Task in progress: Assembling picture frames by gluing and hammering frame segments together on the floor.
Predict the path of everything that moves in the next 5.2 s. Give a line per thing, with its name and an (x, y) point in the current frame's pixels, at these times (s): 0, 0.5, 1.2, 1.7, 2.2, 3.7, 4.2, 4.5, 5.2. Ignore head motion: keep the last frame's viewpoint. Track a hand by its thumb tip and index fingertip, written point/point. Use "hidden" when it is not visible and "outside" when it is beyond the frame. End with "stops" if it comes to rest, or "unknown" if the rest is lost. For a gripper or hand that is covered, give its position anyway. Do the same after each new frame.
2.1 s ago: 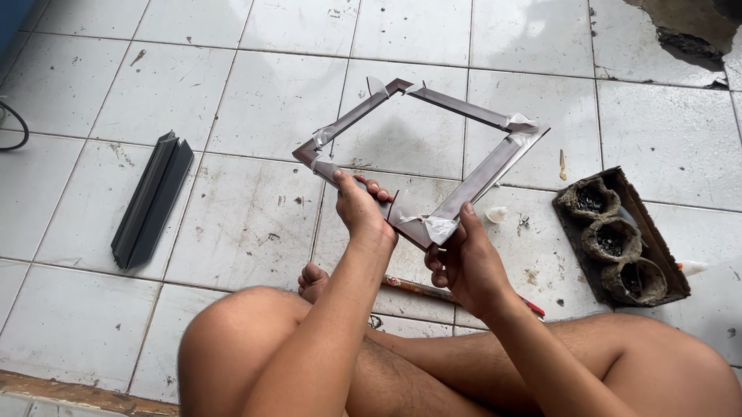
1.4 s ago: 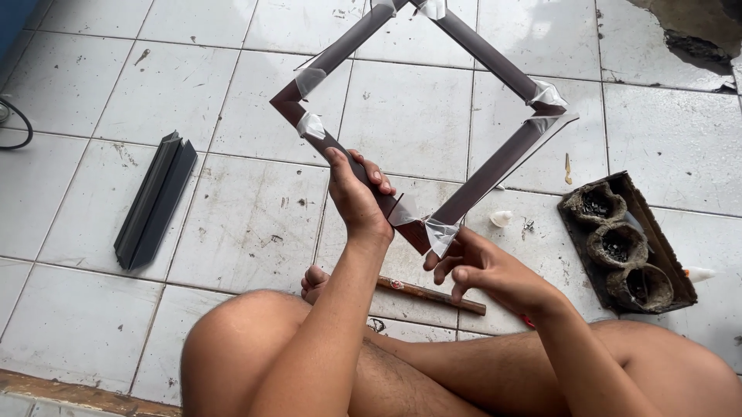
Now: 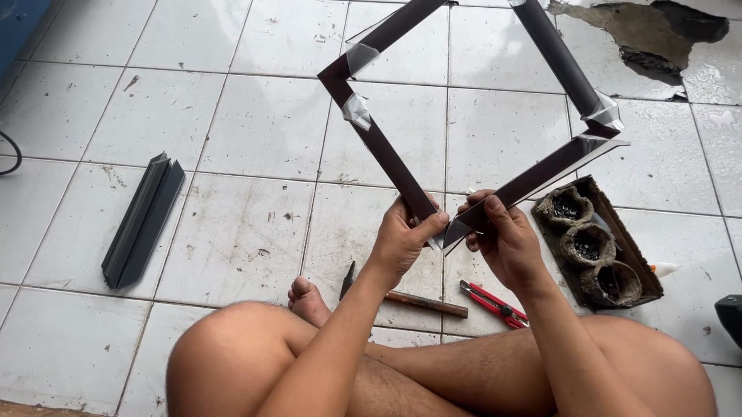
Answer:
dark brown picture frame: (468, 107) (457, 115) (472, 110) (424, 112) (396, 142) (399, 141) (402, 151) (383, 152) (437, 120)
left hand: (444, 215)/(433, 208) (405, 180)/(408, 183) (440, 236)/(435, 210) (344, 174)/(367, 180) (300, 169)/(332, 179) (294, 168)/(333, 182) (294, 163)/(330, 181) (284, 167)/(319, 184) (377, 182)/(396, 190)
right hand: (496, 200)/(474, 198) (450, 216)/(459, 202) (484, 203)/(473, 197) (526, 221)/(488, 221) (408, 271)/(414, 267) (441, 209)/(444, 217) (451, 216)/(454, 208) (428, 248)/(422, 237) (440, 209)/(433, 204)

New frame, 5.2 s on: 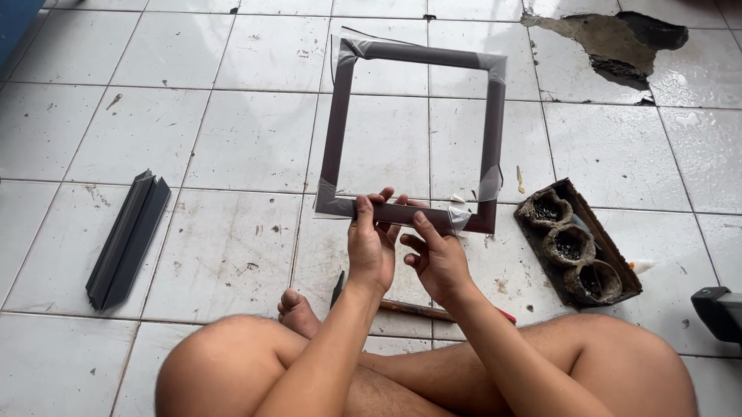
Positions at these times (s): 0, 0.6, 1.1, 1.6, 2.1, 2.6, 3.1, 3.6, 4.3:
dark brown picture frame: (414, 133) (380, 153) (368, 142) (431, 131) (427, 150) (339, 133) outside outside outside
left hand: (358, 194)/(377, 201) (279, 185)/(319, 200) (264, 176)/(304, 192) (436, 229)/(418, 216) (366, 192)/(382, 199) (330, 185)/(325, 187) outside outside outside
right hand: (420, 219)/(414, 214) (443, 206)/(416, 230) (386, 267)/(391, 260) (479, 200)/(461, 197) (458, 206)/(453, 195) (404, 219)/(398, 193) (46, 362)/(76, 317) outside outside/(9, 350)

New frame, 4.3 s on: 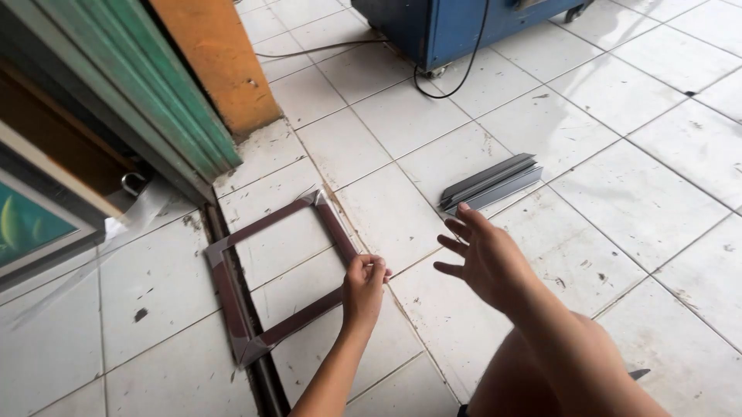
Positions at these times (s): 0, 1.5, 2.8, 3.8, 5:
stack of black frame segments: (492, 185) (634, 303) (580, 319) stops
black mitered frame segment: hidden hidden (653, 302) (642, 310) (644, 322)
left hand: (383, 260)/(382, 262) (599, 294)/(622, 285) (718, 355)/(733, 347) (712, 342)/(730, 343) (714, 361)/(741, 365)
right hand: (461, 199)/(460, 213) (630, 339)/(638, 344) outside (672, 411)/(656, 373) outside

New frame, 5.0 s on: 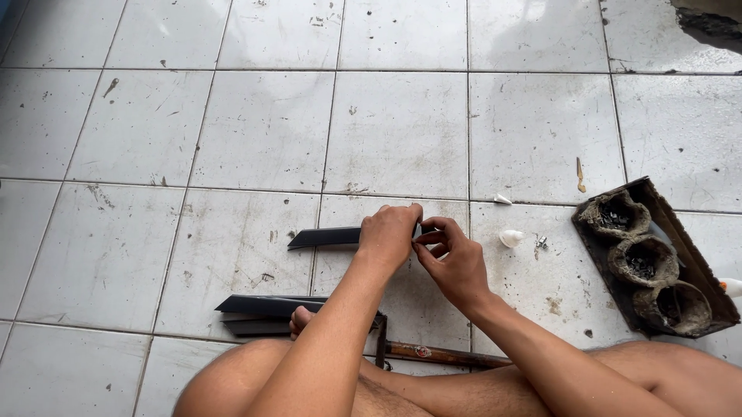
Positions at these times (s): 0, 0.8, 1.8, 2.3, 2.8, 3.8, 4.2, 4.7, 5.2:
black mitered frame segment: (357, 236) (362, 253) (349, 245) stops
black mitered frame segment: hidden hidden (397, 192) (408, 176) (403, 183) (431, 158) (435, 169) (437, 170) (440, 164)
left hand: (398, 235)/(415, 218) (368, 246)/(376, 220) (394, 204)/(394, 188) (404, 195)/(400, 177) (404, 194)/(397, 178) (432, 250)/(422, 234) (409, 221)/(413, 226) (399, 214)/(406, 226) (401, 228)/(403, 227)
right hand: (416, 246)/(424, 224) (365, 325)/(367, 299) (434, 284)/(421, 265) (430, 256)/(436, 237) (432, 244)/(430, 237) (434, 234)/(434, 225) (436, 230)/(435, 223) (438, 230)/(439, 223) (439, 229)/(441, 220)

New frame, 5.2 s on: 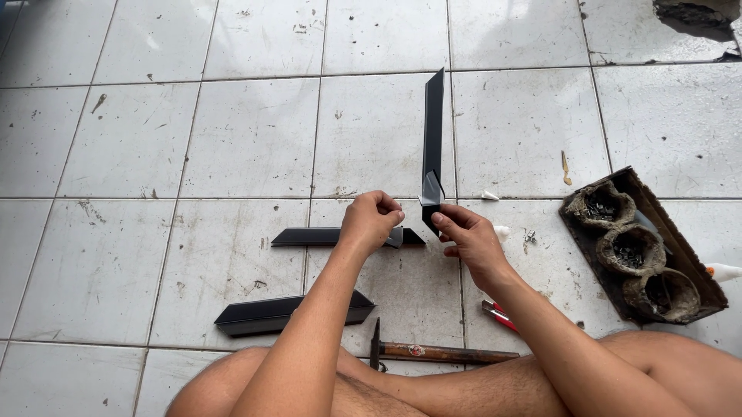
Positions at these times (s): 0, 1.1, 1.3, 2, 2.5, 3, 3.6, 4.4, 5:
black mitered frame segment: (432, 153) (431, 151) (430, 148) (420, 171) (426, 173) (424, 175) stops
left hand: (397, 218)/(398, 216) (413, 216)/(419, 210) (408, 214)/(418, 206) (405, 246)/(404, 228) (414, 248)/(409, 231) (420, 250)/(411, 232) (418, 249)/(410, 233) (414, 226)/(420, 216) (397, 225)/(423, 189)
right hand: (433, 215)/(435, 209) (433, 216)/(435, 208) (433, 216)/(435, 208) (433, 230)/(436, 223) (434, 232)/(440, 222) (438, 231)/(440, 226) (438, 229)/(441, 227) (433, 238)/(444, 203) (456, 232)/(435, 206)

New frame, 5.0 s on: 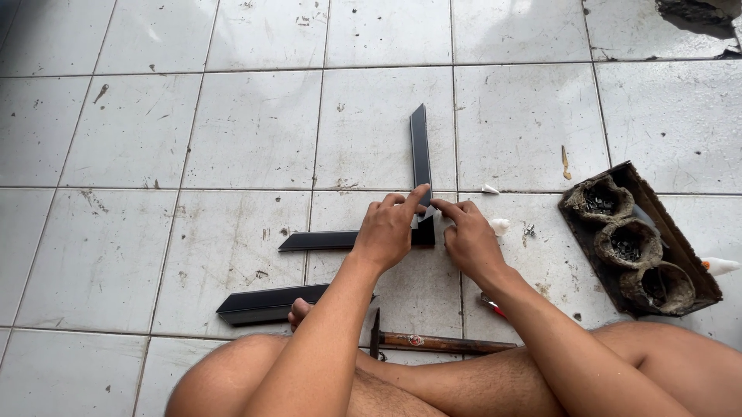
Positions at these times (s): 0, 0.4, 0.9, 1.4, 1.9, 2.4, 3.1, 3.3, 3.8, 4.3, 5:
black mitered frame segment: (351, 240) (351, 240) (351, 240) (351, 240) (351, 240) (358, 239) (395, 255) (390, 250) (384, 249) (387, 246) (356, 221)
left hand: (397, 223)/(424, 187) (396, 227)/(418, 194) (397, 237)/(416, 199) (397, 247)/(421, 212) (396, 250)/(418, 220) (378, 249)/(382, 226) (425, 253)/(426, 224) (417, 252)/(422, 219) (413, 254)/(416, 226) (416, 245)/(419, 223) (334, 173)/(344, 183)
right hand: (456, 230)/(435, 204) (457, 233)/(431, 216) (458, 244)/(433, 233) (461, 257)/(436, 234) (461, 249)/(437, 221) (460, 248)/(442, 233) (421, 243)/(434, 237) (470, 221)/(444, 235) (469, 218)/(445, 233) (489, 212)/(457, 230) (430, 240)/(445, 234)

